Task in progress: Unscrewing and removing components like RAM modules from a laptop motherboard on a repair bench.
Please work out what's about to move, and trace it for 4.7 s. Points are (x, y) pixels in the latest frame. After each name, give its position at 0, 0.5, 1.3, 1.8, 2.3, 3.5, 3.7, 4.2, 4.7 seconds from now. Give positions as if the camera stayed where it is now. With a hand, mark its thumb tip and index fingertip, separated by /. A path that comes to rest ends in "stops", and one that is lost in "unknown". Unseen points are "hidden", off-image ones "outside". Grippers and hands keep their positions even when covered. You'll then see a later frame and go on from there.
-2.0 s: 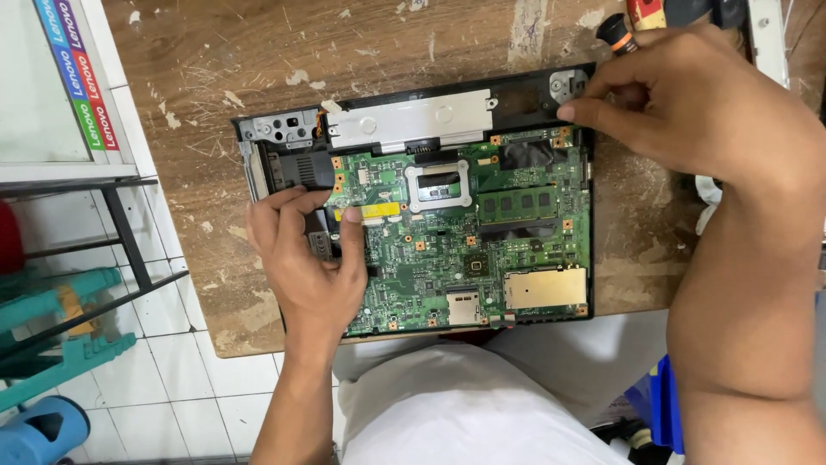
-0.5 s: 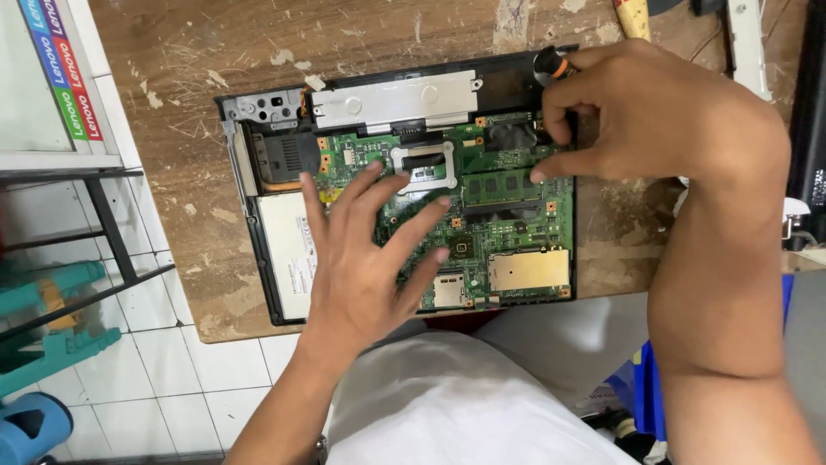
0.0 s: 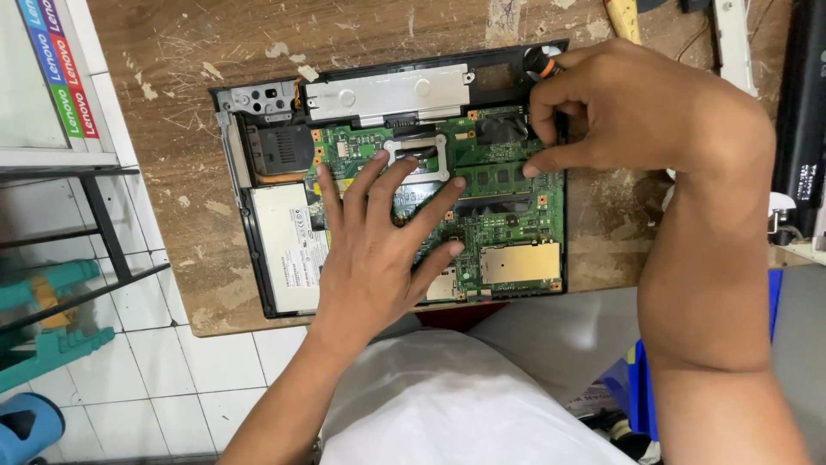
orange and black screwdriver: (546, 67) (547, 72) (531, 95) (559, 54) (554, 60) (544, 61) (544, 59) (542, 48) (612, 16)
green RAM module: (492, 180) (492, 180) (492, 182) (502, 147) (498, 154) (494, 152) (494, 152) (495, 158) (498, 139)
left hand: (462, 241)/(459, 186) (459, 238)/(454, 185) (455, 235)/(438, 183) (454, 234)/(440, 181) (454, 234)/(439, 179) (457, 237)/(441, 185) (456, 240)/(439, 179) (483, 162)/(481, 148) (469, 147)/(471, 135)
right hand: (533, 172)/(561, 144) (533, 173)/(537, 151) (524, 166)/(517, 166) (550, 134)/(537, 131) (542, 141)/(531, 139) (529, 138)/(526, 136) (533, 138)/(523, 136) (522, 137)/(514, 134) (552, 20)/outside

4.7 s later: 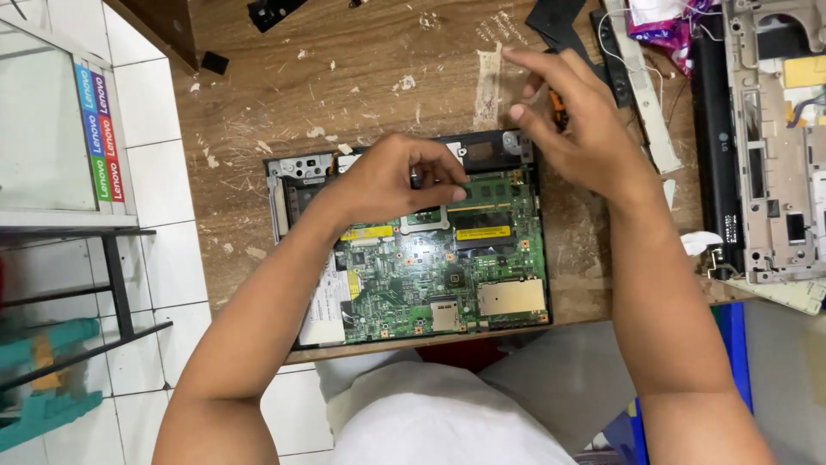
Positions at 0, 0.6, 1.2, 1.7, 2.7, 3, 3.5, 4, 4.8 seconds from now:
orange and black screwdriver: (559, 110) (437, 52) (444, 66) stops
green RAM module: (484, 192) (474, 195) (472, 199) (475, 196) (472, 198) (470, 198) (466, 205) (466, 184) (460, 173)
wooden brush with red tip: (566, 114) (566, 114) (562, 134) (581, 160) (531, 227) (527, 201) (440, 137) (430, 114) (430, 116)
left hand: (462, 200)/(463, 191) (455, 200)/(460, 194) (456, 201)/(461, 191) (458, 196)/(464, 185) (461, 197)/(462, 190) (462, 199)/(464, 189) (463, 187)/(469, 160) (458, 184)/(455, 175) (449, 180)/(434, 175)
right hand: (518, 112)/(508, 53) (454, 88)/(417, 78) (563, 113)/(572, 102) (597, 155)/(597, 147) (513, 207)/(523, 207) (515, 184)/(522, 184) (443, 148)/(460, 140) (482, 9)/(500, 41) (470, 111)/(485, 125)

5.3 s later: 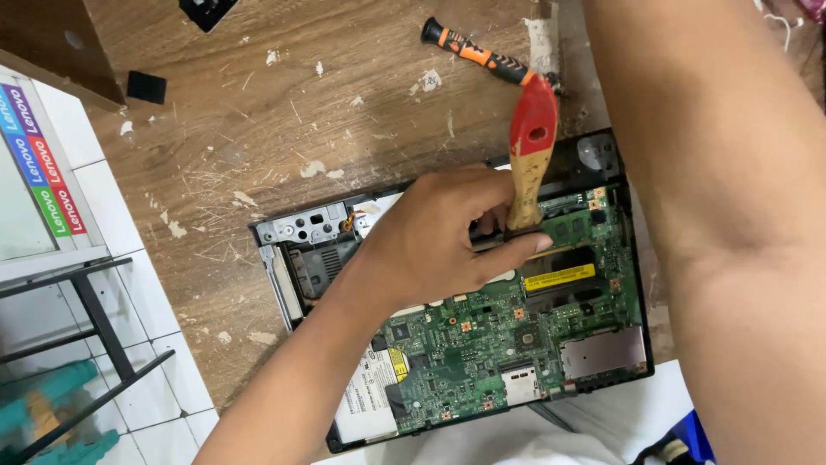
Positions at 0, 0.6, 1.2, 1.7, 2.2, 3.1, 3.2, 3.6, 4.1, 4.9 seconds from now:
green RAM module: (558, 235) (560, 242) (567, 258) (563, 242) (558, 241) (575, 206) (569, 210) (559, 197) (555, 178) (538, 158)
wooden brush with red tip: (529, 168) (551, 155) (564, 170) (666, 146) (652, 130) (657, 89) (641, 91) (669, 85) (654, 73) (683, 71)
left hand: (546, 245)/(516, 233) (556, 245)/(526, 234) (550, 251)/(553, 227) (547, 278)/(551, 212) (545, 268)/(537, 232) (550, 230)/(555, 195) (550, 227)/(555, 195) (547, 216)/(555, 175) (552, 205)/(545, 167) (546, 185)/(529, 151)

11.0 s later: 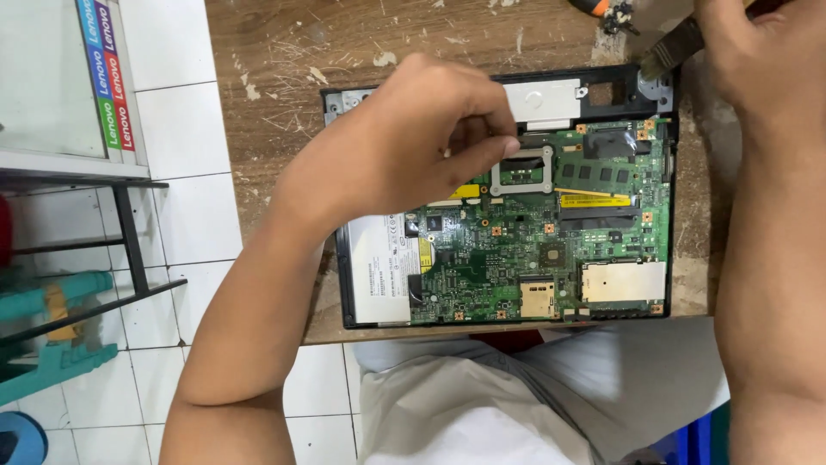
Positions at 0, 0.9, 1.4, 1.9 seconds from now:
wooden brush with red tip: (690, 35) (732, 6) (729, 14) (704, 38)
left hand: (509, 146)/(495, 158) (405, 181)/(410, 184) (412, 182)/(408, 183) (420, 186)/(406, 182)
right hand: outside/(733, 18) outside/(717, 16) outside/(714, 20) (642, 25)/(667, 62)

